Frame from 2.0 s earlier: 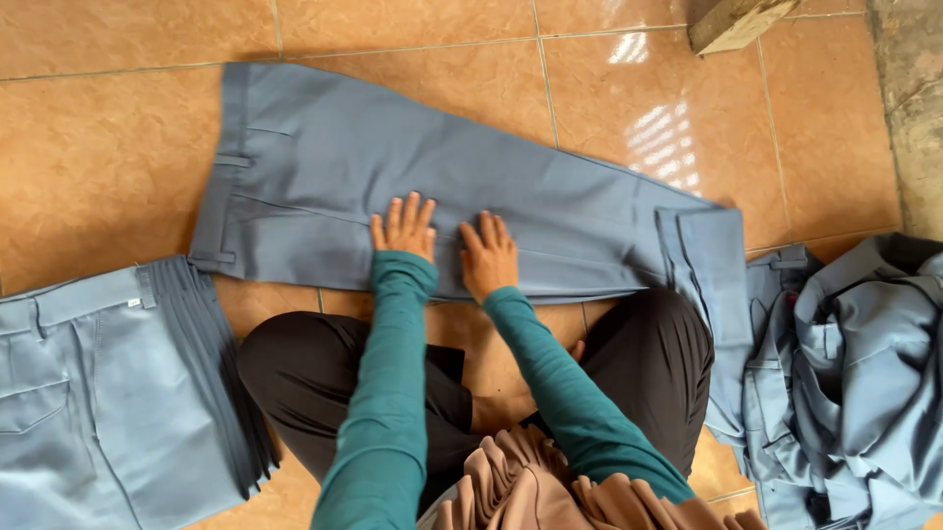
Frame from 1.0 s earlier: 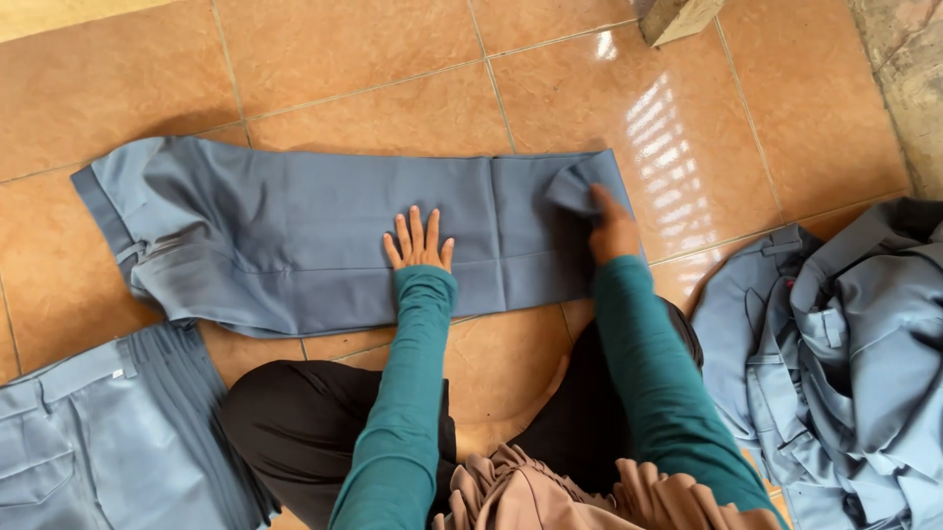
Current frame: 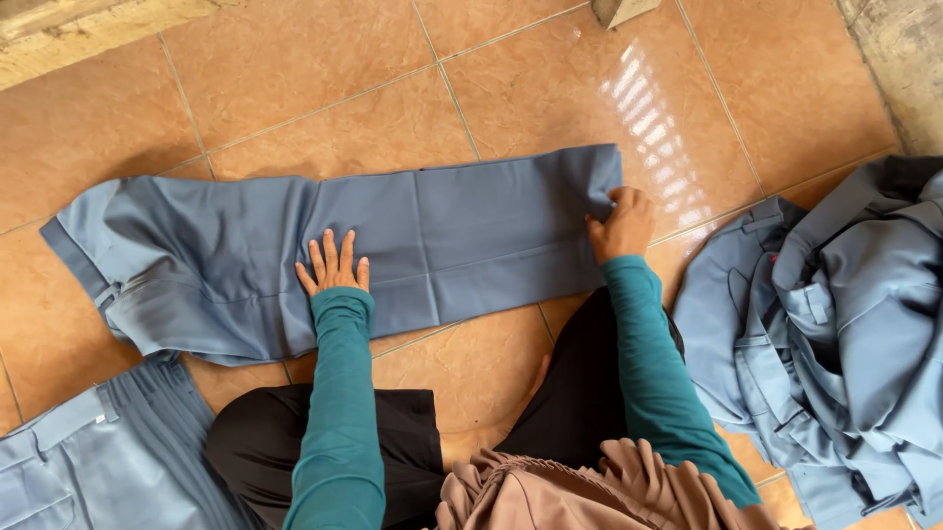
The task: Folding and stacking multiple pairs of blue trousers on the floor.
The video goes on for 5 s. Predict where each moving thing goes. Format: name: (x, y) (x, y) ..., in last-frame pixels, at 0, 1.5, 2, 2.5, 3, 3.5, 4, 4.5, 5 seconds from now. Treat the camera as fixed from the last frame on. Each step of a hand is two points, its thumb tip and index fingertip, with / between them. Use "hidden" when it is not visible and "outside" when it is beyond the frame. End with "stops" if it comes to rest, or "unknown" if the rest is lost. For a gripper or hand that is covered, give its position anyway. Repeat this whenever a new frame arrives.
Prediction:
blue trousers: (354, 250) (419, 270) (338, 247) (342, 235) (325, 242) (325, 242) (329, 247) (379, 286) (402, 242)
left hand: (364, 261)/(350, 234) (550, 345)/(527, 298) (511, 346)/(510, 340) (381, 283)/(361, 264) (418, 265)/(400, 237) (399, 279)/(377, 252) (414, 296)/(380, 271) (520, 362)/(491, 312) (508, 325)/(507, 322)
right hand: (589, 221)/(612, 199) (695, 198)/(701, 155) (411, 253)/(414, 219) (538, 232)/(544, 212) (443, 259)/(442, 231) (510, 238)/(528, 207) (537, 260)/(545, 238) (488, 243)/(495, 214) (444, 306)/(447, 267)

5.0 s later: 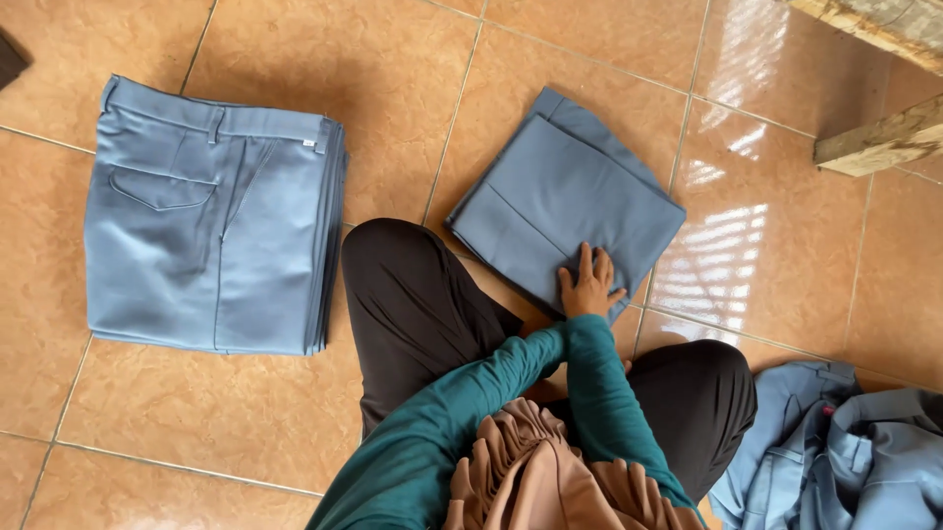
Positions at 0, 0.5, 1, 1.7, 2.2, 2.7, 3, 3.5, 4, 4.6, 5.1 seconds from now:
blue trousers: (567, 199) (594, 214) (592, 211) (572, 222) (572, 222) (572, 222) (572, 222) (579, 237) (531, 235) (569, 214) (574, 210)
left hand: (585, 322)/(578, 320) (513, 230)/(502, 208) (541, 229)/(537, 199) (530, 245)/(521, 214) (534, 241)/(528, 209) (530, 239)/(523, 208) (502, 234)/(481, 204) (512, 257)/(478, 243) (581, 218)/(516, 195) (575, 283)/(571, 250) (551, 244)/(555, 217)
right hand: (561, 269)/(585, 242) (593, 275)/(616, 253) (546, 237)/(559, 213) (530, 228)/(545, 198) (634, 184)/(656, 166) (605, 259)/(623, 240) (608, 272)/(636, 252) (558, 336)/(593, 280) (575, 310)/(579, 301) (602, 308)/(623, 286) (581, 269)/(603, 249)

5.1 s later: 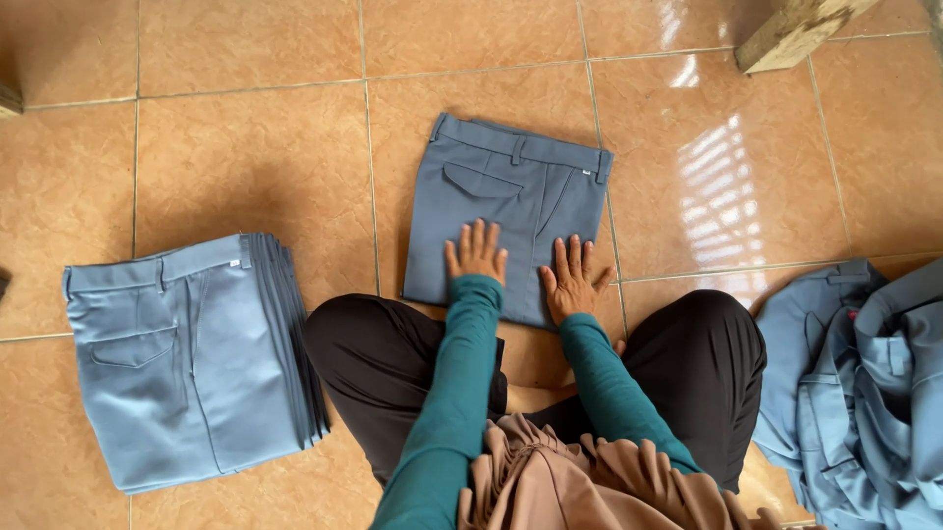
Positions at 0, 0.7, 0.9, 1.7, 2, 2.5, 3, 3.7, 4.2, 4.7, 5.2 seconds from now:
blue trousers: (508, 216) (508, 216) (508, 216) (499, 221) (341, 224) (204, 357) (192, 374) (177, 394) stops
left hand: (506, 256)/(500, 229) (468, 236)/(459, 210) (442, 226)/(415, 206) (433, 202)/(407, 198) (263, 199)/(230, 202) (139, 386)/(105, 399) (140, 396)/(93, 409) (249, 326)/(197, 320) (323, 276)/(273, 259) (396, 253)/(355, 229) (508, 253)/(485, 223)
right hand: (543, 268)/(557, 241) (542, 269)/(558, 241) (553, 265)/(569, 237) (542, 226)/(559, 222) (388, 226)/(404, 212) (260, 375)/(278, 338) (268, 394)/(282, 364) (262, 333)/(249, 287) (337, 277)/(332, 233) (406, 254)/(415, 210) (514, 248)/(535, 212)

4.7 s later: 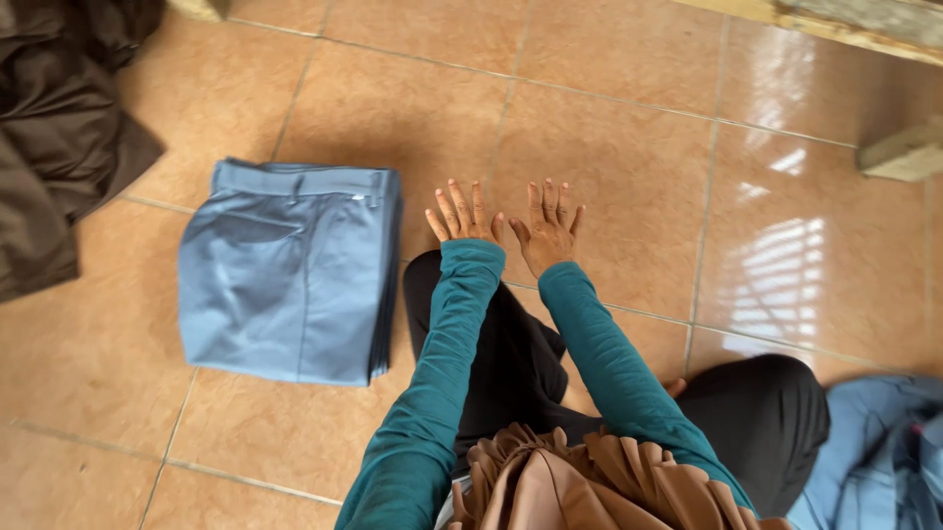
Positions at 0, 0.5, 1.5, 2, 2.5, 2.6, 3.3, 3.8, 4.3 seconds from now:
blue trousers: hidden hidden outside outside outside outside outside (888, 421) (833, 377)
left hand: (502, 216)/(476, 183) (596, 252)/(583, 218) (893, 477)/(916, 443) outside (829, 352)/(839, 317) (908, 411)/outside outside/(907, 302) (728, 196)/(688, 204) (654, 187)/(614, 183)
right hand: (511, 220)/(532, 184) (601, 249)/(630, 223) (909, 519)/(933, 512) outside outside outside outside (787, 290)/(810, 282) (743, 285)/(762, 273)

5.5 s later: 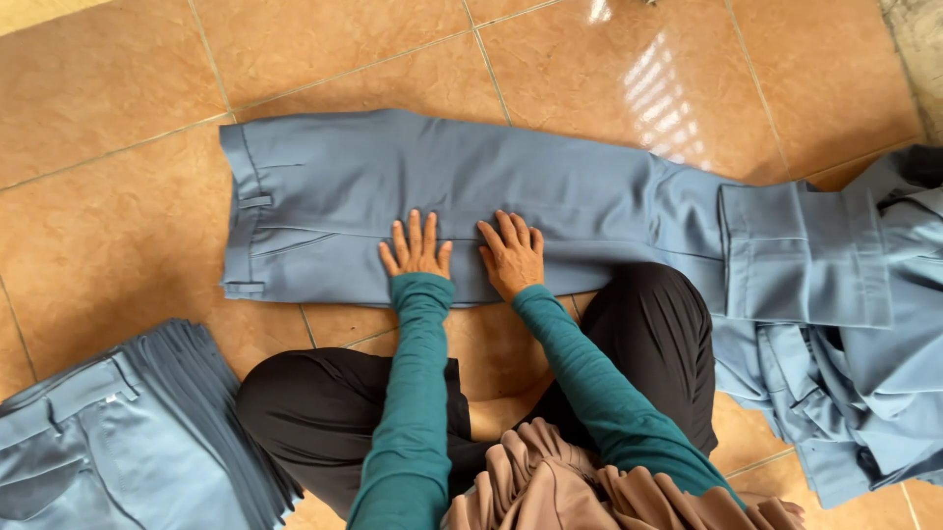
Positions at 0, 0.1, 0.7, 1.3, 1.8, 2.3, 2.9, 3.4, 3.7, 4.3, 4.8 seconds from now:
blue trousers: (530, 213) (511, 215) (399, 228) (405, 226) (412, 227) (408, 223) (465, 194) (431, 233) (349, 225) (349, 229) (338, 225)
left hand: (449, 246)/(432, 217) (428, 248)/(412, 219) (440, 225)/(423, 194) (463, 224)/(447, 197) (503, 161)/(501, 135) (525, 167)/(514, 131) (549, 207)/(526, 176) (575, 310)/(576, 279) (580, 319)/(573, 307) (405, 258)/(381, 238) (427, 253)/(408, 230)
right hand: (482, 249)/(481, 224) (478, 248)/(477, 225) (492, 241)/(487, 222) (681, 187)/(720, 165) (696, 177)/(727, 166) (685, 194)/(707, 191) (777, 130)/(761, 106) (656, 137)/(662, 126) (427, 217)/(441, 168) (570, 220)/(582, 199) (538, 232)/(547, 203)

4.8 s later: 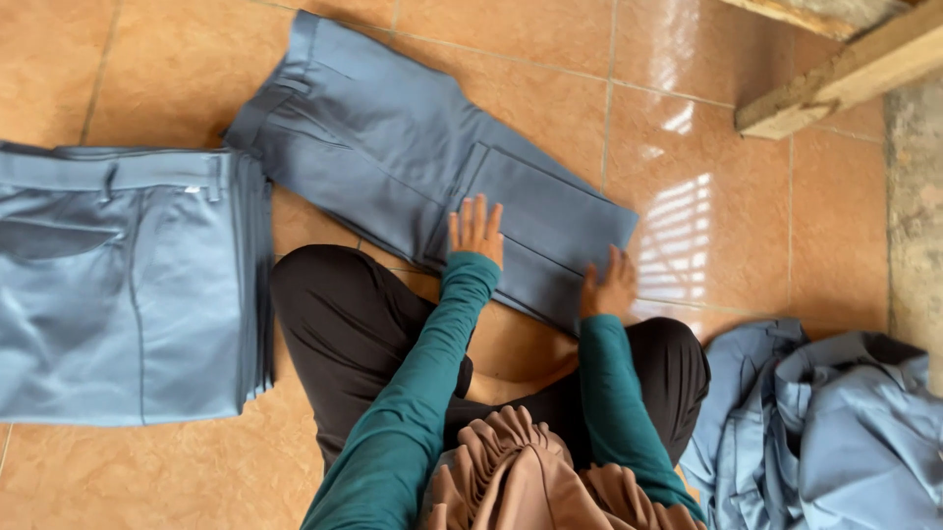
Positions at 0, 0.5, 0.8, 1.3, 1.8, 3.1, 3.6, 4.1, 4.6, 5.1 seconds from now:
blue trousers: (442, 169) (442, 169) (442, 169) (442, 169) (454, 190) (514, 220) (525, 218) (543, 228) (542, 231) (519, 237)
left hand: (498, 236)/(497, 207) (493, 223)/(480, 193) (551, 220)/(548, 190) (511, 243)/(494, 208) (513, 265)/(495, 236) (464, 210)/(438, 207) (436, 239)/(400, 207) (518, 266)/(522, 236) (464, 242)/(433, 207) (459, 242)/(452, 238)
right hand: (589, 267)/(611, 247) (594, 258)/(615, 244) (572, 224)/(592, 207) (622, 256)/(640, 246) (632, 278)/(648, 267) (522, 300)/(530, 271) (557, 300)/(550, 266) (523, 272)/(533, 245) (560, 273)/(577, 250) (559, 332)/(559, 274)

